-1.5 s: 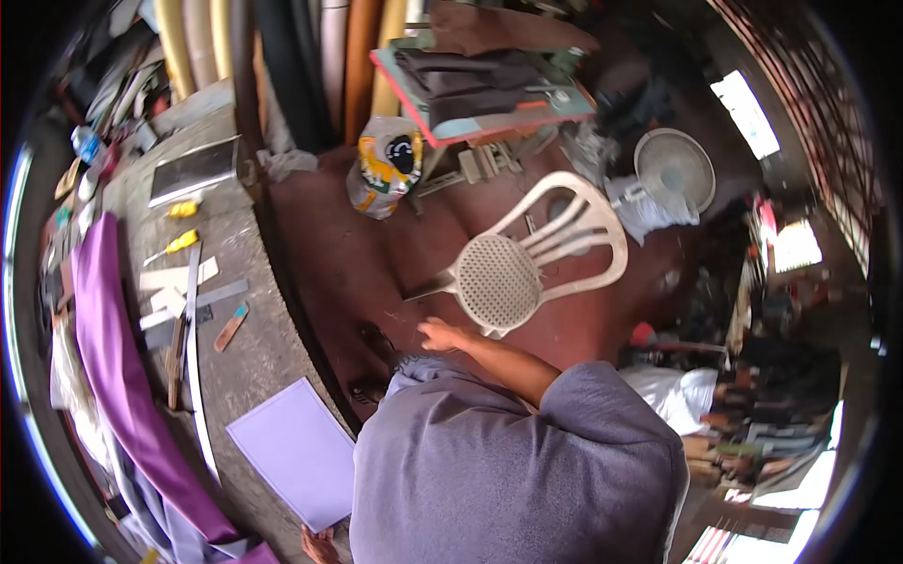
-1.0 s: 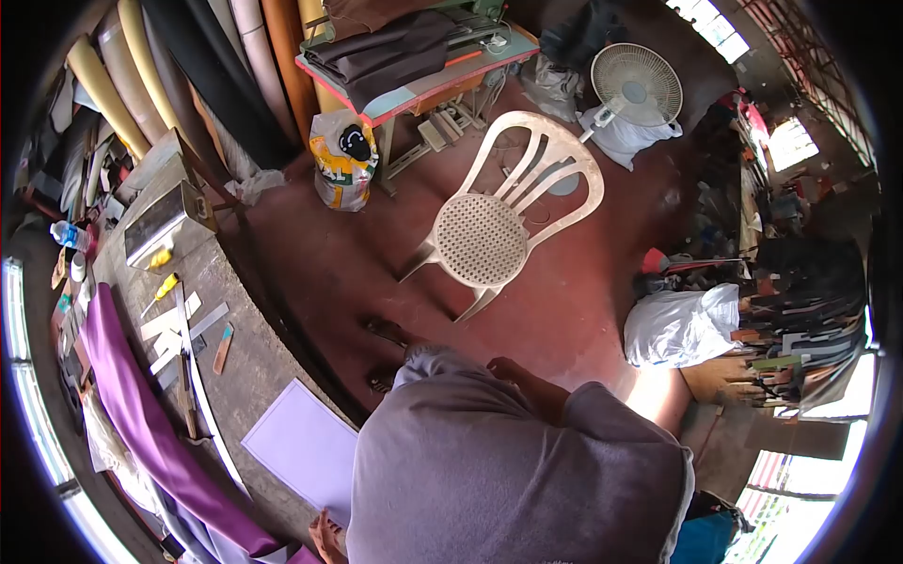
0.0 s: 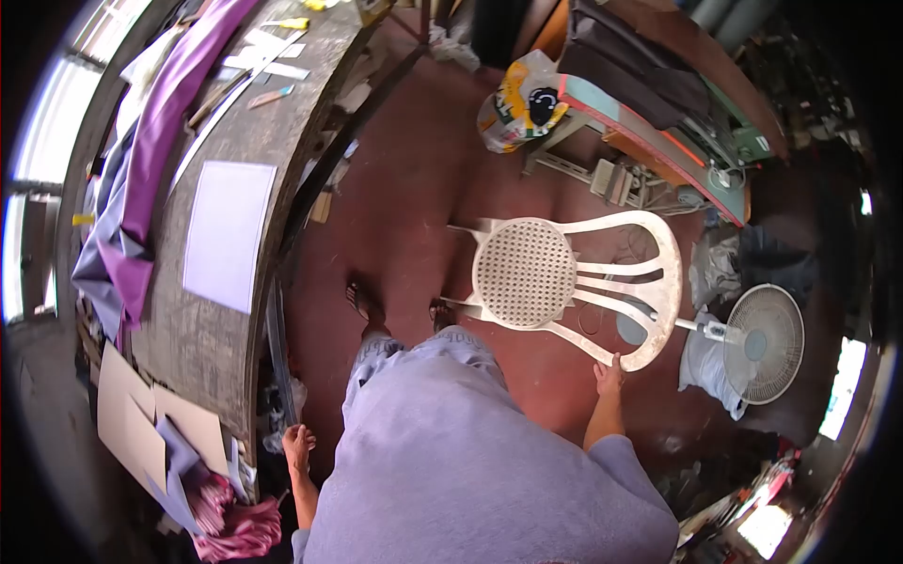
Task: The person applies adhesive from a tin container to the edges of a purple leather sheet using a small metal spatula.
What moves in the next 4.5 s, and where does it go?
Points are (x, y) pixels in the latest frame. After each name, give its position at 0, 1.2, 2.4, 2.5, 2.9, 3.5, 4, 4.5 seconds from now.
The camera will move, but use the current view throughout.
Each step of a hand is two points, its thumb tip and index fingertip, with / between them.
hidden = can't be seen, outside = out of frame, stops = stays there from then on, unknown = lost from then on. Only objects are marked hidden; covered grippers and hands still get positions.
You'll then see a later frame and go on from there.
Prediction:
lavender leather sheet: (229, 234) (229, 234) (229, 234) (229, 234) (229, 234) (230, 226) (228, 232) (246, 209)
white plastic chair: (564, 279) (507, 316) (427, 336) hidden hidden hidden hidden hidden
left hand: (301, 422)/(302, 423) (229, 366)/(231, 361) (213, 299)/(202, 304) (213, 299)/(202, 305) (213, 299)/(202, 305) (214, 293)/(205, 301) (212, 290)/(194, 289) (214, 268)/(194, 267)
right hand: (616, 352)/(612, 354) (497, 400)/(500, 390) (385, 250)/(391, 247) (384, 246)/(389, 243) (389, 225)/(394, 222) (283, 159)/(278, 152) (250, 181)/(241, 165) (278, 130)/(273, 111)

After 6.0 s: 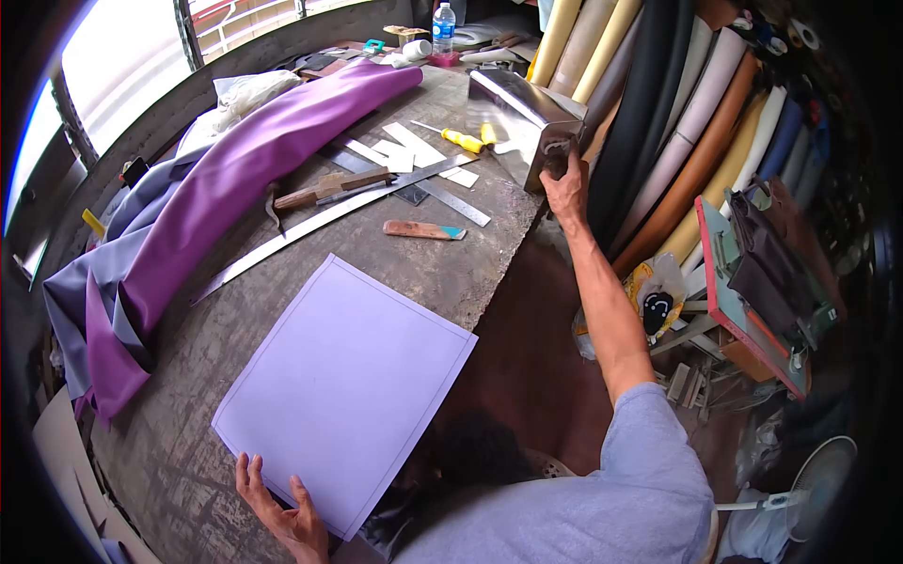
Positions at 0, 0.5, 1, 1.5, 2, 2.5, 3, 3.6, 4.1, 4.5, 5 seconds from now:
small round tin cap: (556, 161) (555, 173) (558, 184) (577, 155) (550, 112) stops
left hand: (289, 485)/(255, 458) (288, 482)/(254, 457) (290, 480)/(257, 456) (291, 479)/(256, 456) (282, 480)/(243, 459) (251, 462)/(231, 434) (253, 454)/(239, 431) (259, 457)/(244, 431) (258, 457)/(241, 430) stops
right hand: (547, 168)/(574, 138) (539, 174)/(564, 162) (545, 185)/(569, 175) (568, 151)/(578, 169) (536, 111)/(554, 108) (546, 232)/(559, 227) (532, 228)/(567, 223) (543, 235)/(555, 231) (481, 366)/(482, 351) (475, 368)/(475, 357) (459, 399)/(459, 394)

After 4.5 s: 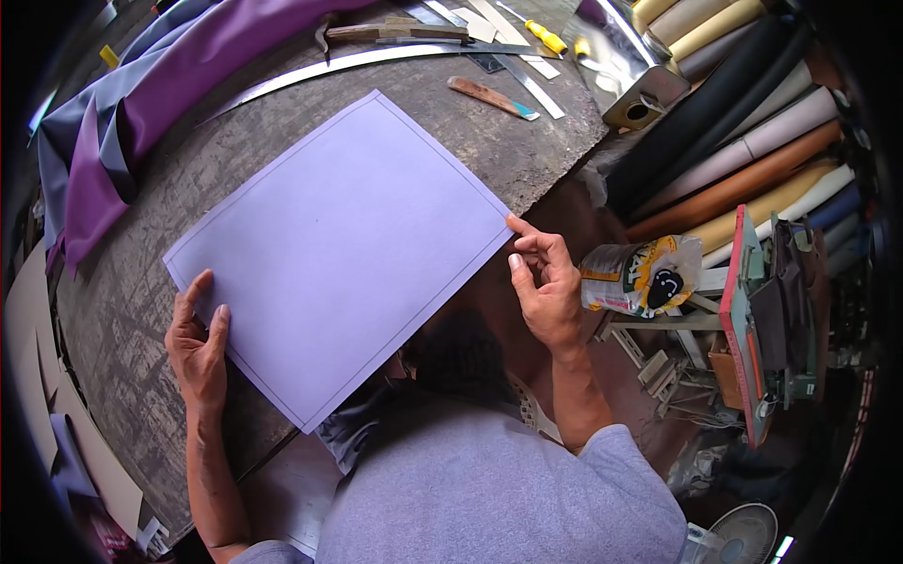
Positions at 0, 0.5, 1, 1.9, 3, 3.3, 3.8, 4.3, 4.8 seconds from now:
lavender leather sheet: (339, 255) (337, 256) (338, 256) (343, 250) (327, 265) (316, 269) (303, 278) (291, 282) (286, 283)
right hand: (514, 259)/(520, 246) (489, 288)/(494, 282) (519, 297)/(524, 284) (614, 153)/(636, 148) (458, 310)/(465, 305) (421, 346)/(425, 344) (376, 390)/(374, 393) (339, 425)/(342, 429) (332, 442)/(324, 446)

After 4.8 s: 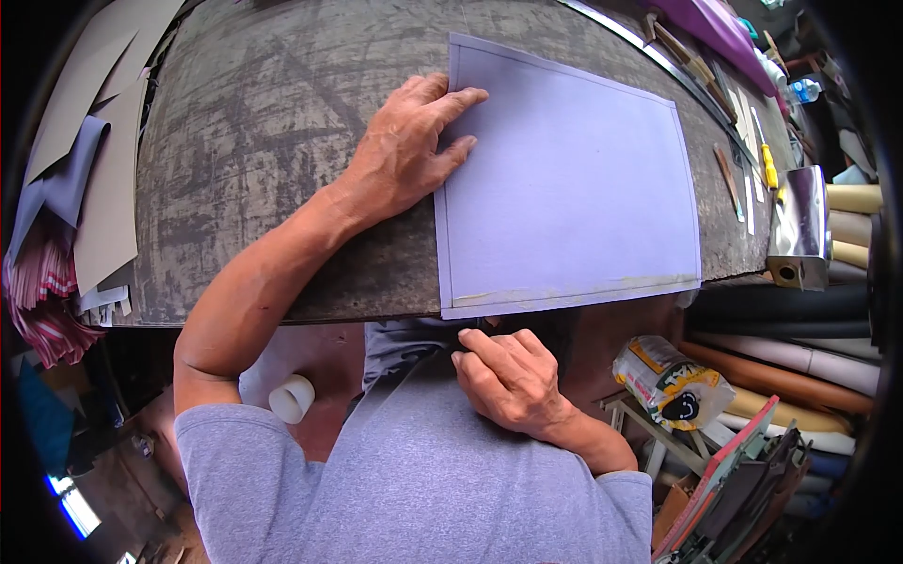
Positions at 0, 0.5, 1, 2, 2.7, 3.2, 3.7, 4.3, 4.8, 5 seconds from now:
lavender leather sheet: (570, 183) (580, 194) (586, 193) (585, 193) (580, 190) (579, 193) (580, 193) (572, 184) (567, 180) (575, 190)
right hand: (470, 351)/(473, 352) (524, 351)/(536, 350) (639, 317)/(646, 324) (707, 324)/(715, 329) (758, 279)/(769, 292) (764, 290)/(767, 295) (589, 335)/(609, 319) (489, 346)/(494, 339) (480, 366)/(486, 364) (527, 339)/(538, 335)

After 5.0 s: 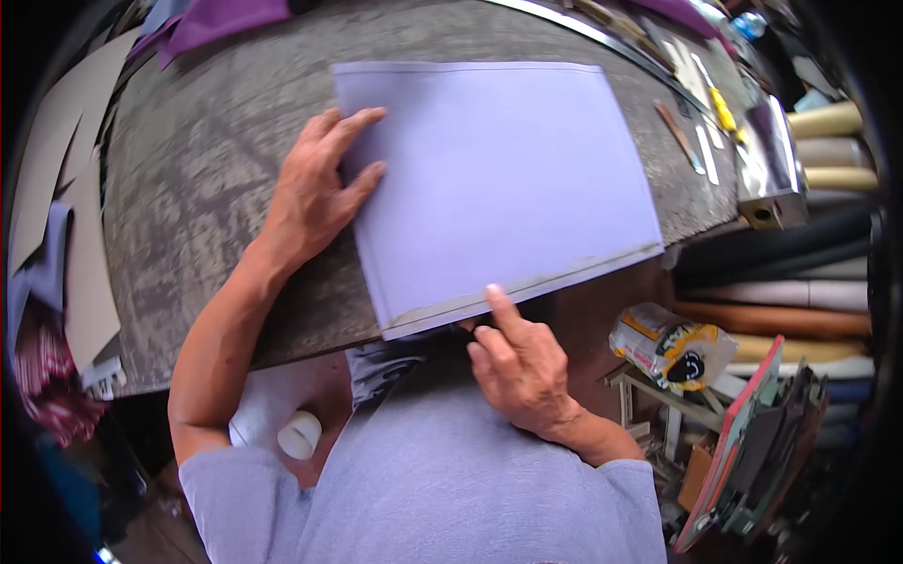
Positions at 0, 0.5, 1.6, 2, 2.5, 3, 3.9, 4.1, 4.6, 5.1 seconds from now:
lavender leather sheet: (497, 186) (533, 191) (623, 211) (633, 151) (581, 143) (585, 137) (582, 146) stops
left hand: (376, 169)/(380, 110) (412, 123)/(426, 42) (672, 138)/(673, 126) (593, 34)/(600, 15) (510, 49)/(522, 36) (515, 48)/(524, 42) (506, 47)/(515, 37) (503, 48)/(510, 38) (504, 49)/(513, 39) (509, 48)/(519, 36)
right hand: (479, 345)/(486, 340) (650, 280)/(656, 278) (646, 316)/(658, 311) (672, 331)/(680, 326) (740, 262)/(746, 265) (733, 235)/(748, 242) (687, 267)/(698, 260) (678, 260)/(689, 253) (642, 275)/(656, 268) (581, 294)/(591, 294)

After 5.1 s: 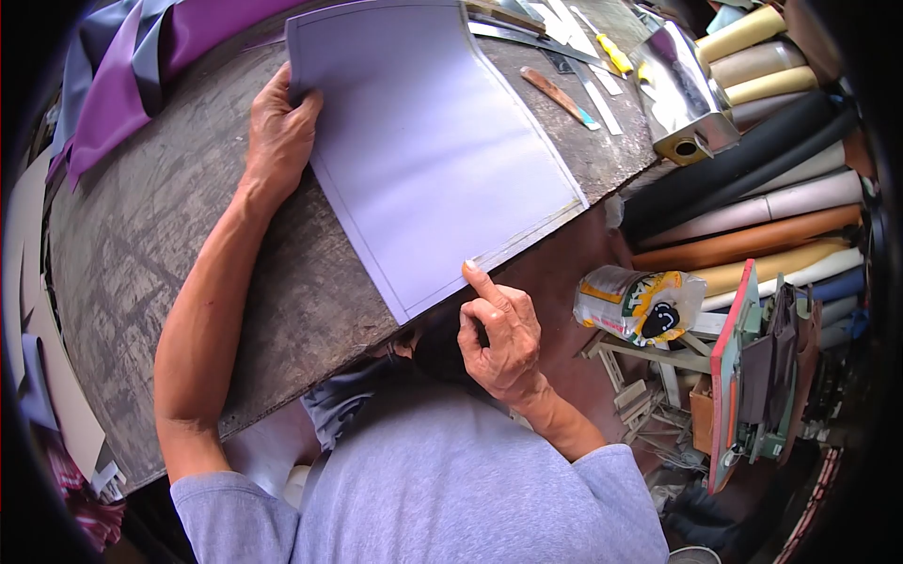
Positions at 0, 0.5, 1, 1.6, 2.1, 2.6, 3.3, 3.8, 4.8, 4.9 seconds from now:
lavender leather sheet: (430, 152) (426, 159) (425, 159) (426, 158) (426, 154) (423, 152) (429, 155) (432, 228) (423, 200) (422, 199)
left hand: (321, 84)/(332, 66) (317, 90)/(332, 64) (317, 88)/(330, 61) (317, 88)/(331, 66) (317, 89)/(327, 71) (316, 89)/(327, 72) (317, 88)/(328, 69) (202, 193)/(240, 178) (270, 173)/(272, 156) (268, 171)/(271, 152)
right hand: (467, 309)/(472, 308) (419, 342)/(427, 345) (429, 349)/(433, 348) (476, 319)/(481, 312) (572, 247)/(581, 249) (583, 244)/(584, 248) (548, 293)/(557, 289) (571, 308)/(622, 236) (573, 189)/(603, 99) (567, 177)/(587, 90)

